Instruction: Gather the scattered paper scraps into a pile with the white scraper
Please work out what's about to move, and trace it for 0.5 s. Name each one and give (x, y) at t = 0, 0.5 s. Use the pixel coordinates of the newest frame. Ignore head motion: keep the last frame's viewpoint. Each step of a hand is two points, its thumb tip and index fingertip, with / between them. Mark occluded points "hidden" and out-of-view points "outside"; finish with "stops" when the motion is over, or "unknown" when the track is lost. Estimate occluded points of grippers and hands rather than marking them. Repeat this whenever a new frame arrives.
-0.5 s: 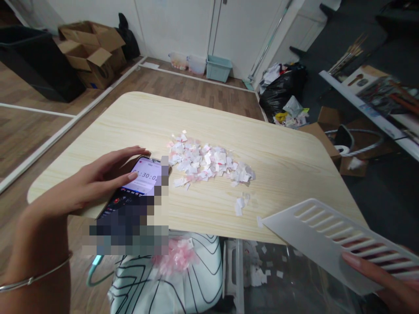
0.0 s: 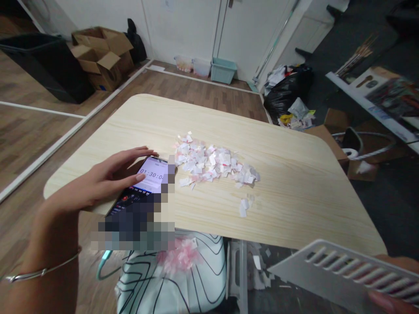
white slotted plastic scraper: (334, 243) (323, 235)

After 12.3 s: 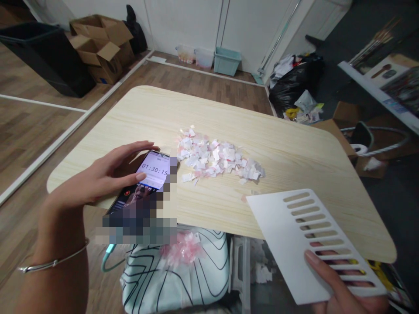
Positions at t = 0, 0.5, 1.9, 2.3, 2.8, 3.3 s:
white slotted plastic scraper: (308, 244) (287, 245) (264, 246) (262, 243) (256, 257) (320, 240)
small pink paper scrap: (244, 198) (225, 206) (202, 219) (202, 219) (195, 237) hidden
right hand: (291, 242)/(313, 244) (282, 246)/(291, 248) (264, 245)/(269, 245) (264, 242)/(269, 242) (265, 250)/(272, 246) (304, 241)/(323, 237)

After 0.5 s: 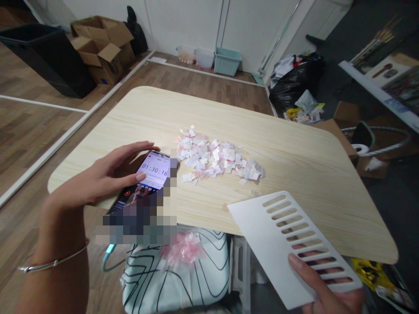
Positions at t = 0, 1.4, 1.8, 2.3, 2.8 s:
white slotted plastic scraper: (288, 246) (265, 246) (263, 243) (257, 257) (321, 241)
small pink paper scrap: (225, 207) (202, 220) (203, 219) (195, 237) hidden
right hand: (283, 247)/(292, 249) (265, 245)/(270, 246) (265, 242)/(270, 243) (266, 250)/(273, 246) (305, 241)/(324, 237)

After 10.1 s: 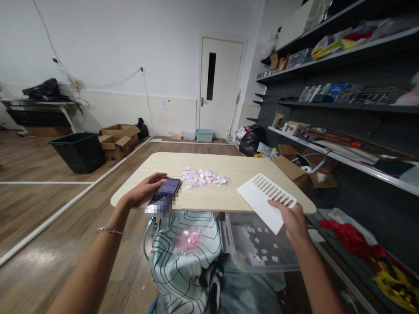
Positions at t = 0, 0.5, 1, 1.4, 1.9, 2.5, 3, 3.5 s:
white slotted plastic scraper: (266, 200) (259, 200) (261, 202) (248, 210) (233, 216) (256, 193) (252, 203) (235, 197)
left hand: (169, 179)/(169, 178) (167, 175)/(165, 173) (161, 171)/(157, 171) (155, 172)/(154, 175) (155, 172)/(153, 173) (160, 161)/(152, 162) (163, 155)/(161, 155) (162, 156)/(158, 155)
right hand: (264, 190)/(270, 195) (262, 189)/(263, 191) (264, 191)/(265, 195) (249, 200)/(251, 203) (235, 210)/(239, 206) (254, 191)/(261, 190) (250, 202)/(253, 204) (232, 197)/(234, 200)

